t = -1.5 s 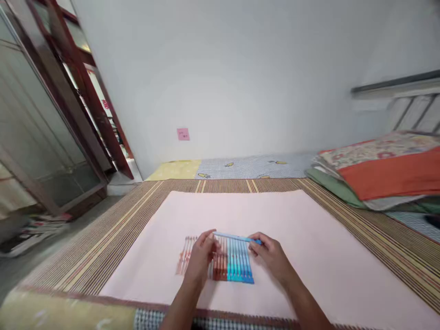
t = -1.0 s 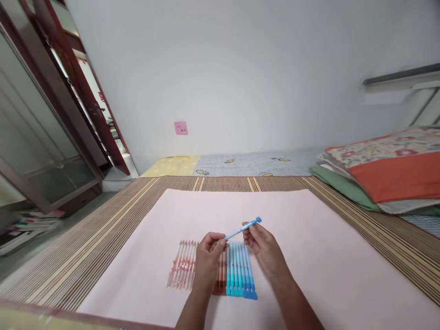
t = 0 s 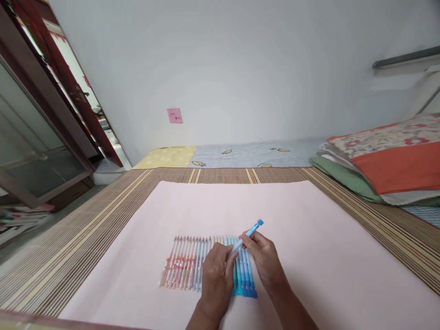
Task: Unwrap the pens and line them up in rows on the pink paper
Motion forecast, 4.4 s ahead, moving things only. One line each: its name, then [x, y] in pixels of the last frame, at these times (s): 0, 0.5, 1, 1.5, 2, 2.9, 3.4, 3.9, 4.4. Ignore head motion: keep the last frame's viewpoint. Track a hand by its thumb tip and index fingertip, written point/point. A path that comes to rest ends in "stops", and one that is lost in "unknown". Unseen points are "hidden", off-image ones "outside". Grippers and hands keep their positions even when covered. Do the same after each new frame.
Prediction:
blue pen barrel with dark blue end: [252, 230] [252, 228] [254, 228] [253, 230] [254, 229] [239, 239] [219, 258] [224, 272] [222, 273]
light blue pen tip section: [237, 245] [238, 245] [236, 248] [236, 246] [239, 244] [219, 243] [225, 241] [237, 248] [234, 248]
thin white pen refill: hidden hidden hidden hidden hidden [221, 231] [228, 234] [253, 240] [265, 253]
left hand: [231, 252]/[236, 251] [235, 251]/[238, 255] [236, 251]/[235, 257] [227, 243]/[234, 261] [231, 242]/[233, 257] [215, 237]/[221, 236] [223, 241]/[225, 244] [234, 251]/[235, 250] [229, 248]/[232, 251]
right hand: [241, 235]/[241, 242] [244, 236]/[236, 237] [248, 233]/[239, 233] [248, 233]/[238, 234] [247, 233]/[238, 232] [238, 239]/[233, 246] [234, 244]/[235, 268] [264, 233]/[259, 234] [259, 233]/[253, 233]

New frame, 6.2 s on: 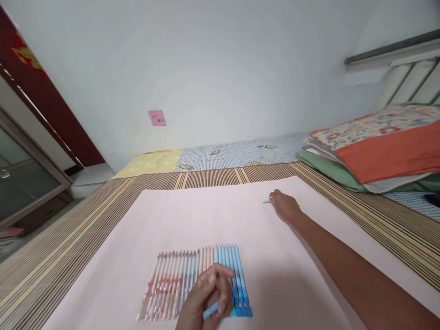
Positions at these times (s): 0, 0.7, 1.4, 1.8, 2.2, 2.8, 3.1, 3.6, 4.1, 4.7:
blue pen barrel with dark blue end: [211, 310] [210, 309] [212, 307] [212, 308] [212, 307] [212, 307] [215, 295] [218, 285] [225, 291] [278, 213]
thin white pen refill: hidden [289, 205] [286, 210] [275, 209] [274, 208] [272, 209] stops
left hand: [215, 271]/[232, 276] [214, 271]/[230, 277] [215, 271]/[231, 276] [216, 271]/[231, 277] [215, 272]/[231, 277] [216, 271]/[231, 277] [207, 263]/[227, 268] [203, 259]/[223, 255] [209, 264]/[233, 258] [209, 266]/[232, 257]
right hand: [274, 200]/[272, 202] [287, 190]/[283, 199] [287, 206]/[294, 210] [282, 210]/[280, 211] [285, 207]/[286, 209] [283, 207]/[285, 210] [276, 209]/[276, 211] [221, 293]/[214, 286] [234, 298]/[231, 300] [281, 214]/[278, 215]

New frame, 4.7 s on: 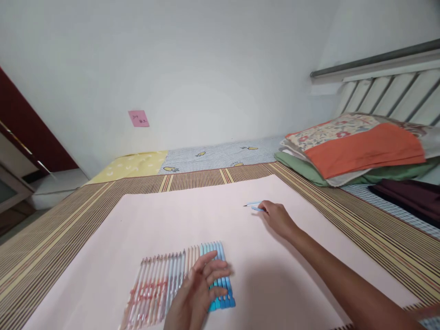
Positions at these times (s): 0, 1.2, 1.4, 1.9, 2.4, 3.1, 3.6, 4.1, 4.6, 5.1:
blue pen barrel with dark blue end: [258, 210] [259, 205] [258, 205] [258, 205] [257, 205] [257, 207] [258, 211] [223, 265] [223, 269] [258, 204]
left hand: [193, 266]/[215, 254] [196, 267]/[217, 260] [197, 267]/[218, 260] [196, 266]/[218, 260] [197, 266]/[218, 260] [198, 269]/[217, 261] [202, 270]/[218, 262] [217, 269]/[215, 258] stops
right hand: [261, 211]/[259, 211] [263, 206]/[262, 204] [263, 205]/[261, 205] [264, 205]/[262, 204] [266, 205]/[261, 204] [265, 206]/[261, 206] [267, 213]/[263, 213] [234, 269]/[231, 269] [229, 267]/[227, 269] [263, 204]/[259, 205]

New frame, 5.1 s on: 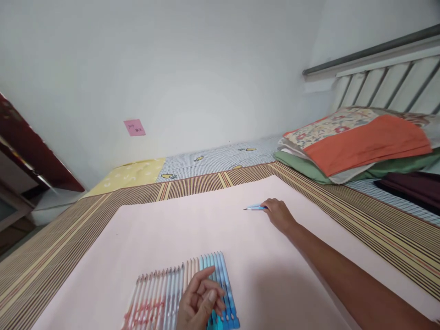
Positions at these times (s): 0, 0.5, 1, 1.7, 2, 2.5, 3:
left hand: [215, 287]/[215, 270] [215, 287]/[216, 271] [216, 289]/[218, 273] [218, 289]/[221, 274] stops

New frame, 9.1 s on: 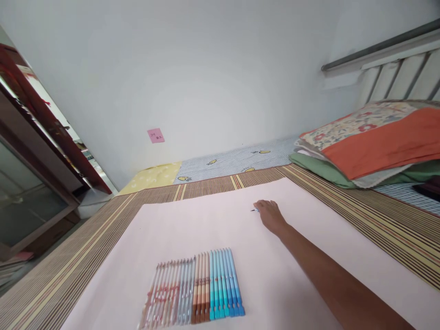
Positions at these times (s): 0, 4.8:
blue pen with dark blue end: [236, 281] [252, 242]
right hand: [265, 211]/[254, 206] [262, 234]/[261, 239]

